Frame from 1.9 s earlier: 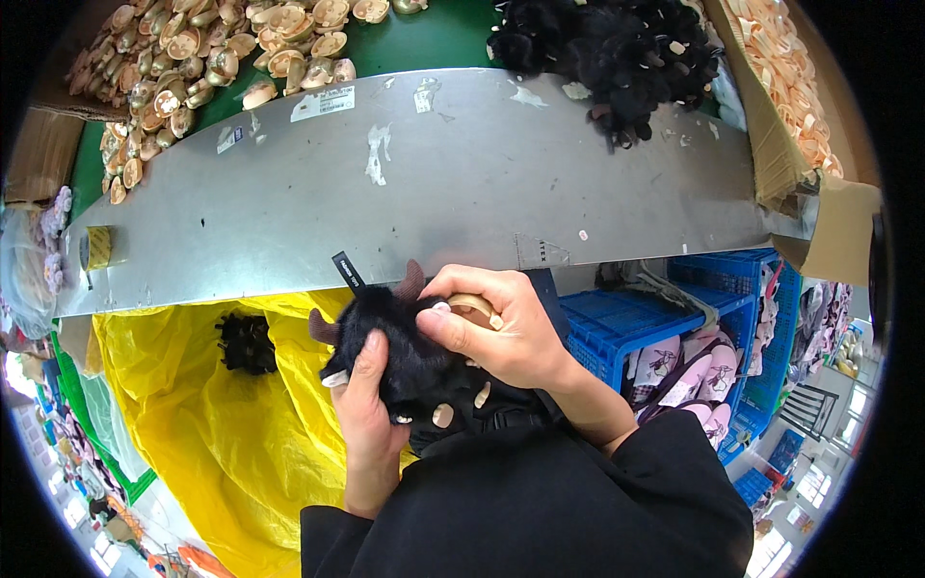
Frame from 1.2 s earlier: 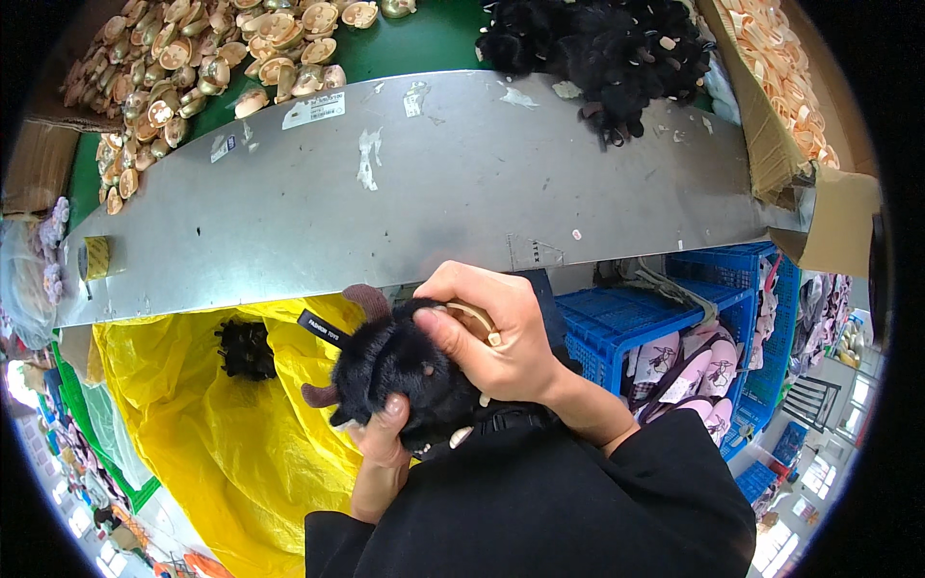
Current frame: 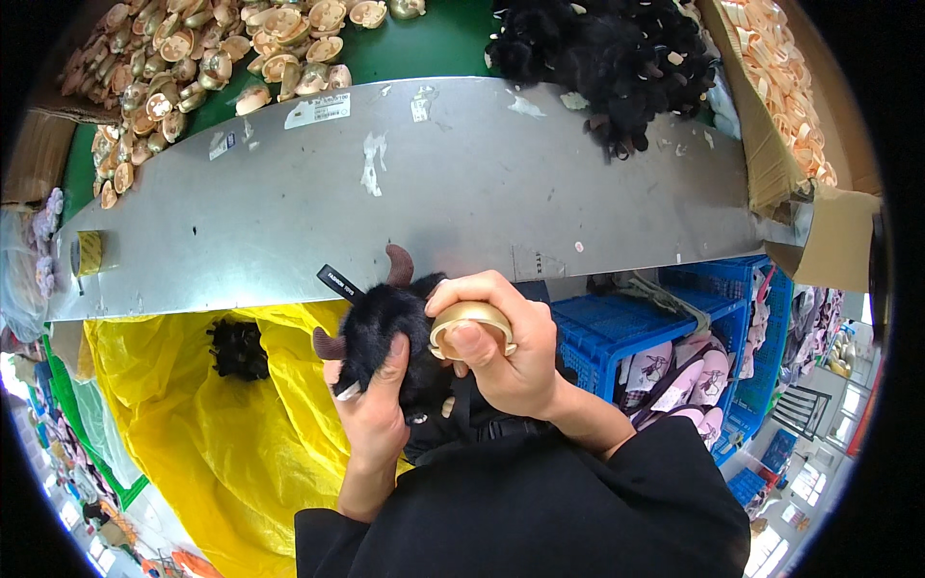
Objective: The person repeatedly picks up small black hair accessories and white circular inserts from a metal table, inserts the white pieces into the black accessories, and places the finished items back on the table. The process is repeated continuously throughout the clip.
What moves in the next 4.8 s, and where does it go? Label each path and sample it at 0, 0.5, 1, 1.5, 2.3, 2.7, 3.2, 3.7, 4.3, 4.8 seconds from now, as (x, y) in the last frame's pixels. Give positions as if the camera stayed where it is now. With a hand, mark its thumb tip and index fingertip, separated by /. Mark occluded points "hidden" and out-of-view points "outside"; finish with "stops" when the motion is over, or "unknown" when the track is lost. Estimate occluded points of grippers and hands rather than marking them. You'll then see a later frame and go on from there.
black horned plush toy: (390, 340) (387, 335) (425, 364) (430, 366) (412, 321) (416, 321) (416, 321) (407, 322) (404, 318) (443, 337)
gold plastic doll face: (470, 328) (452, 312) (477, 334) (450, 301) (462, 315) (474, 312) (470, 315) (462, 318) (433, 310) (485, 353)
left hand: (398, 336)/(385, 310) (411, 344)/(400, 330) (397, 341)/(413, 324) (398, 372)/(410, 305) (419, 330)/(417, 304) (416, 330)/(418, 296) (420, 335)/(420, 304) (421, 327)/(412, 306) (442, 328)/(408, 315) (460, 374)/(435, 342)
right hand: (442, 332)/(437, 304) (421, 332)/(441, 276) (432, 354)/(447, 312) (416, 324)/(422, 297) (451, 342)/(443, 283) (458, 337)/(456, 282) (454, 345)/(457, 288) (433, 336)/(451, 283) (439, 299)/(438, 267) (507, 381)/(459, 310)

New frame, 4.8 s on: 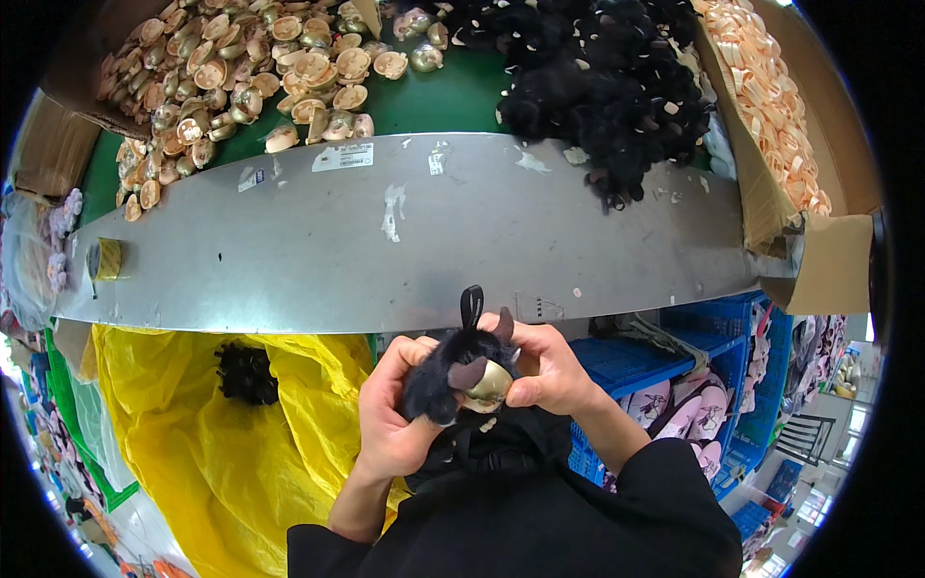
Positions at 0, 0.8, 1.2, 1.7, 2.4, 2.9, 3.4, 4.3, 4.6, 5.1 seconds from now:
black horned plush toy: (451, 370) (464, 381) (476, 371) (468, 430) (454, 440) (428, 445) (408, 417) (397, 421) (426, 428) (444, 391)
gold plastic doll face: (487, 384) (471, 412) (470, 397) hidden hidden hidden hidden hidden hidden hidden
left hand: (465, 402)/(444, 374) (445, 387)/(433, 364) (452, 373)/(448, 340) (468, 455)/(457, 407) (454, 469)/(430, 421) (455, 472)/(400, 436) (427, 439)/(373, 412) (425, 437)/(366, 424) (429, 434)/(393, 415) (446, 408)/(409, 363)
right hand: (507, 409)/(465, 347) (482, 429)/(466, 377) (469, 424)/(479, 378) (470, 459)/(475, 424) (462, 489)/(463, 447) (442, 488)/(432, 449) (418, 467)/(410, 426) (426, 466)/(397, 415) (449, 457)/(439, 421) (450, 419)/(452, 388)

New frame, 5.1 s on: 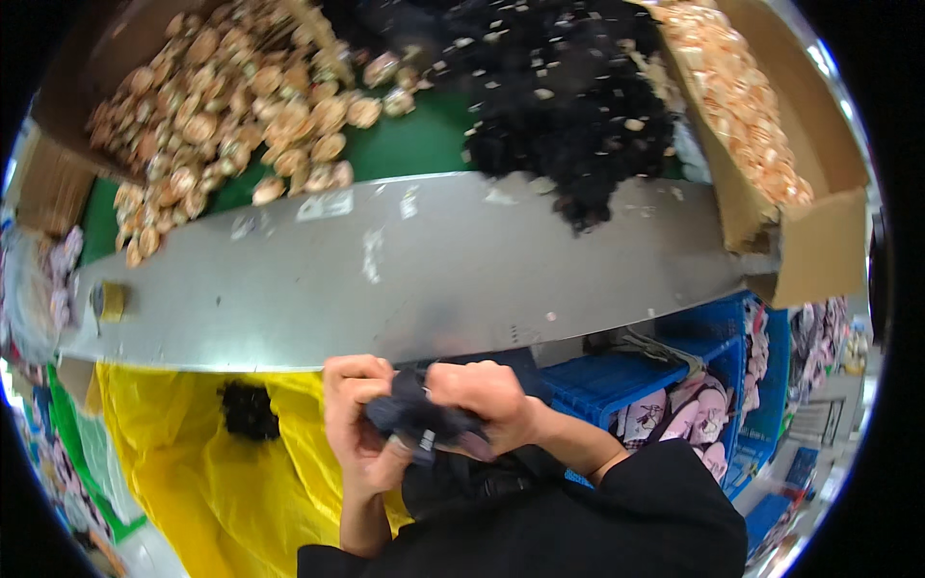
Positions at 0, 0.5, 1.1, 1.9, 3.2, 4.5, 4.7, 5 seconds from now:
black horned plush toy: (419, 416) (387, 338) (379, 379) (364, 403) (383, 401) (505, 388) (492, 385) (491, 396)
left hand: (421, 431)/(387, 393) (257, 307)/(348, 313) (252, 366)/(345, 385) (243, 388)/(334, 407) (395, 424)/(368, 395) (491, 395)/(477, 395) (482, 399)/(469, 392) (499, 409)/(480, 407)
right hand: (428, 442)/(424, 413) (403, 386)/(414, 354) (375, 429)/(391, 406) (369, 438)/(388, 421) (400, 390)/(410, 380) (519, 402)/(478, 339) (513, 389)/(488, 316) (498, 402)/(492, 321)

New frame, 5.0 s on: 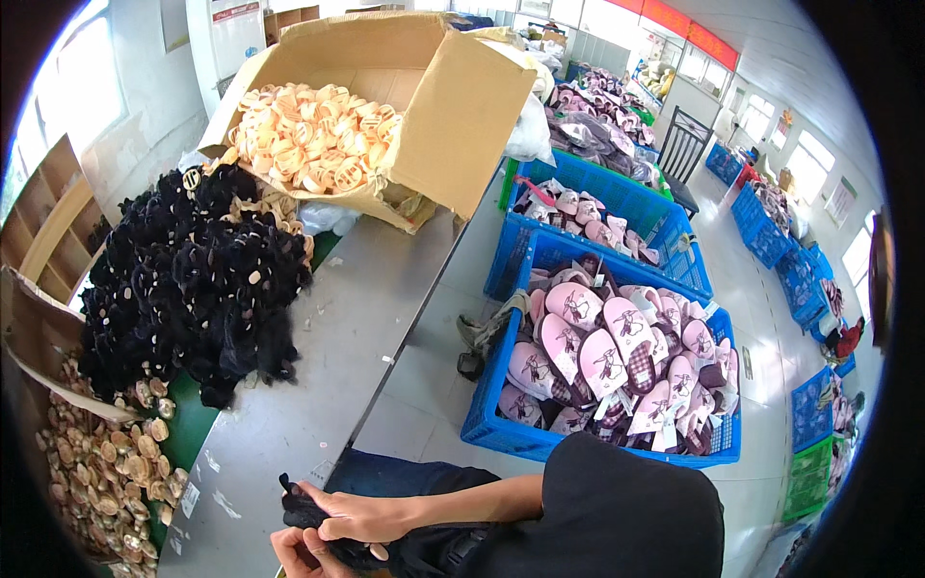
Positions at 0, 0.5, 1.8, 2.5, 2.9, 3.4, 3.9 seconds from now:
black horned plush toy: (318, 523) (321, 520) (319, 522) (315, 525) (318, 535) (312, 545) (303, 555)
left hand: (308, 529)/(308, 536) (304, 520)/(307, 532) (310, 537)/(315, 547) (330, 542)/(305, 544) (322, 551)/(288, 538) (324, 547)/(276, 541) (291, 559)/(285, 549)
right hand: (318, 524)/(299, 480) (334, 529)/(298, 507) (332, 538)/(304, 522) (328, 540)/(308, 533) (336, 553)/(324, 550) (324, 547)/(298, 524) (303, 557)/(301, 552)

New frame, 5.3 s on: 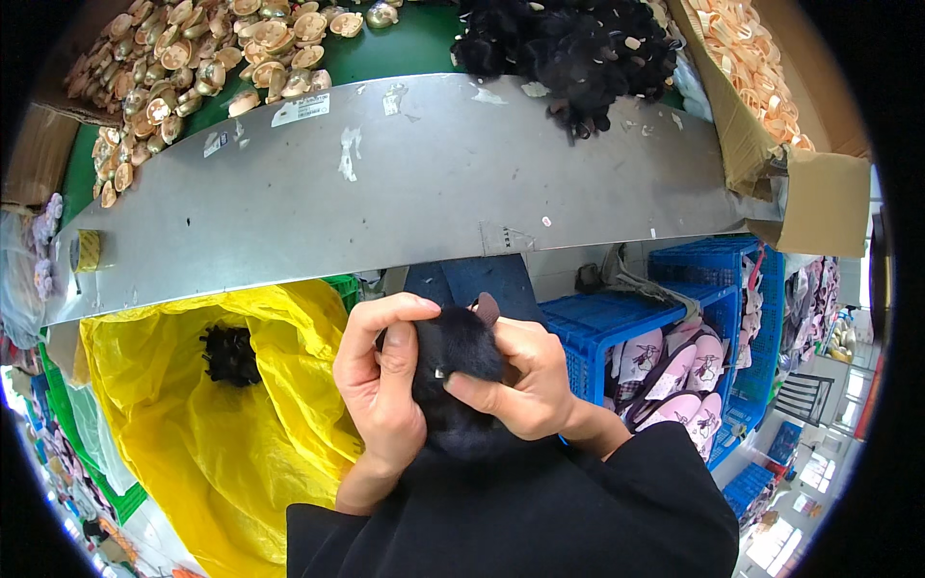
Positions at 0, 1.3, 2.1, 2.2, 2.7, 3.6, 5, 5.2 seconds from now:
black horned plush toy: (455, 361) (440, 315) (459, 228) (456, 235) (409, 235) (445, 266) (395, 312) (392, 306)
cream round slotted insert: hidden hidden hidden hidden hidden (649, 112) (447, 308) (455, 315)
left hand: (404, 321)/(427, 309) (459, 338)/(426, 275) (466, 236)/(450, 210) (456, 231)/(444, 210) (382, 242)/(380, 223) (419, 279)/(399, 240) (437, 318)/(406, 284) (435, 309)/(396, 274)
right hand: (452, 385)/(450, 355) (451, 340)/(447, 287) (479, 232)/(483, 179) (508, 229)/(505, 168) (655, 88)/(663, 60) (648, 137)/(633, 77) (440, 243)/(424, 262) (421, 284)/(432, 275)

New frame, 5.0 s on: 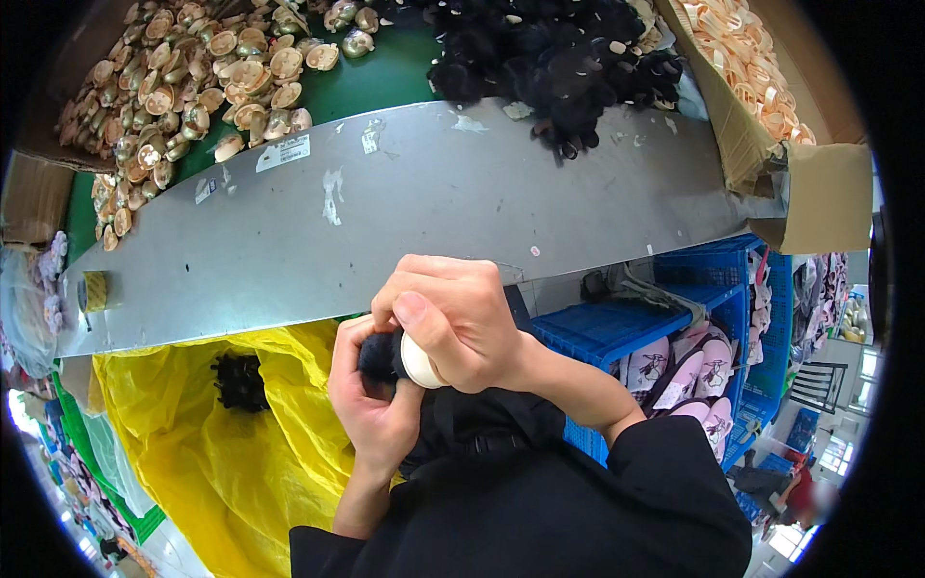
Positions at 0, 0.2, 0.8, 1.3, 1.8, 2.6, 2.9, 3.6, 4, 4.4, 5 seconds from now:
black horned plush toy: (380, 357) (377, 354) (414, 374) (373, 316) (377, 315) (391, 280) (379, 271) (375, 288) (232, 441) (201, 380) hidden
cream round slotted insert: (422, 361) (429, 368) (452, 387) (401, 343) (417, 325) (401, 287) hidden hidden hidden hidden hidden
left hand: (422, 360)/(389, 330) (419, 353)/(378, 322) (426, 370)/(421, 349) (372, 329)/(356, 312) (367, 335)/(374, 334) (401, 305)/(389, 310) (398, 296)/(391, 304) (386, 324)/(374, 331) (219, 475)/(226, 470) (272, 375)/(264, 364) (322, 334)/(325, 330)
right hand: (407, 302)/(399, 314) (395, 339)/(407, 328) (435, 353)/(448, 351) (396, 345)/(413, 308) (380, 349)/(407, 296) (407, 280)/(417, 264) (404, 269)/(389, 251) (368, 248)/(378, 233) (361, 217)/(361, 197) (229, 159)/(227, 141) (373, 111)/(346, 103)

